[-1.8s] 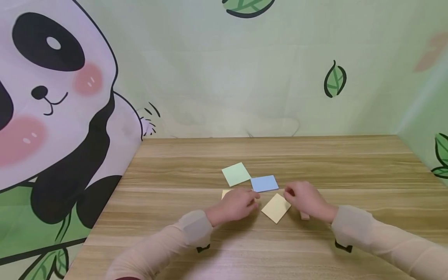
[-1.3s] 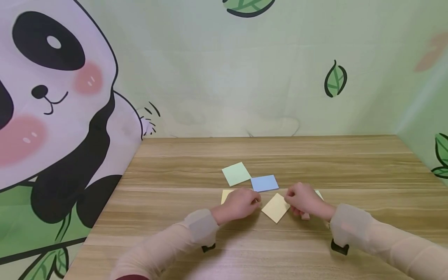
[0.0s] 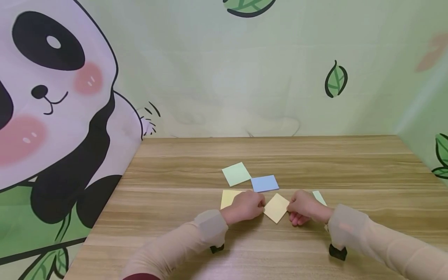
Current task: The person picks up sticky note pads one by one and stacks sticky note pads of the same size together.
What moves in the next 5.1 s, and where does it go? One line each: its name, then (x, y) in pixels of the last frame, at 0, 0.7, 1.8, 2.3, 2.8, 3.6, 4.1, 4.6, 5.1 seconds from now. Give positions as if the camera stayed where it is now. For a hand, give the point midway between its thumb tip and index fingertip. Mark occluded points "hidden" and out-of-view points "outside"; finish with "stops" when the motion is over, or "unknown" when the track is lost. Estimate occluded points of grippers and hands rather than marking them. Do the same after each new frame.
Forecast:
left hand: (257, 202) (258, 207) (257, 203) (258, 206) (256, 203) (257, 204) (258, 207) (257, 196) (254, 181)
right hand: (280, 205) (279, 206) (279, 199) (277, 199) (276, 197) (276, 198) (276, 199) (275, 194) (272, 188)

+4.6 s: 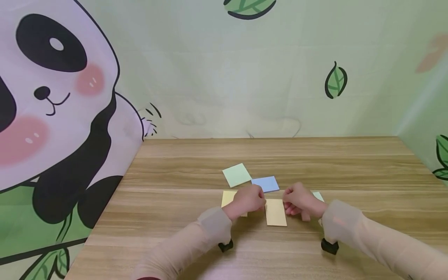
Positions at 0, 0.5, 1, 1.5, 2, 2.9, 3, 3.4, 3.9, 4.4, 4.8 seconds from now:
left hand: (257, 197) (254, 182) (255, 175) stops
right hand: (276, 195) (272, 188) (271, 187) (271, 186) (269, 183) (269, 180) (269, 180) (268, 179) (269, 177) (270, 175) (270, 171)

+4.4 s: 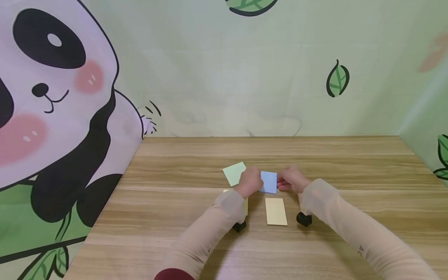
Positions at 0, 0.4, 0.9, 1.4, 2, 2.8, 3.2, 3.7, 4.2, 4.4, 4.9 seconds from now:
right hand: (270, 174) (270, 171) (270, 168) (270, 175) (269, 177) (265, 176) (261, 177) stops

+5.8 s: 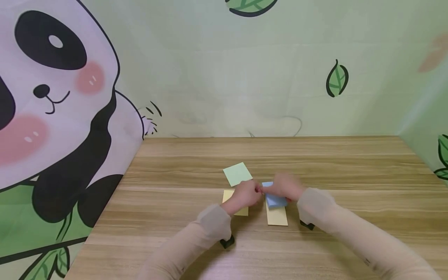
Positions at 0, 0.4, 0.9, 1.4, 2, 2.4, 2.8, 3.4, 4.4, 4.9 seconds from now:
blue rectangular sticky note pad: (275, 194) (276, 200) (277, 205) stops
left hand: (254, 191) (255, 196) (257, 199) (256, 201) (257, 206) (259, 208) (260, 209) (260, 208) (260, 196) (260, 201)
right hand: (263, 188) (264, 193) (265, 197) (268, 195) (282, 197) (281, 200) (281, 202) (281, 203) (278, 196) (279, 199)

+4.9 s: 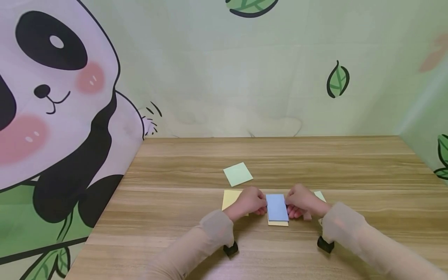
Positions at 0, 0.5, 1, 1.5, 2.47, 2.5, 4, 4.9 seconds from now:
left hand: (260, 201) (261, 205) (261, 209) (262, 211) (266, 213) (266, 213) stops
right hand: (279, 199) (280, 204) (280, 206) (279, 210) (279, 191) (278, 190) (269, 193) (267, 193)

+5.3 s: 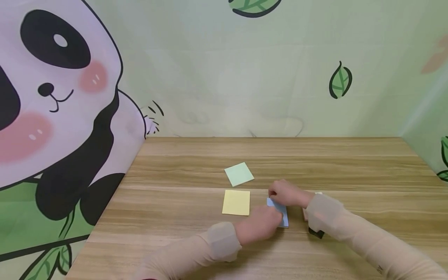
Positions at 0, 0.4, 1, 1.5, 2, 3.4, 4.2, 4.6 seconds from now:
left hand: (267, 214) (267, 215) (275, 216) (275, 214) (256, 199) (259, 208) (261, 209) (256, 204)
right hand: (266, 193) (266, 193) (272, 193) (274, 190) (279, 191) (279, 200) (278, 203) (279, 196)

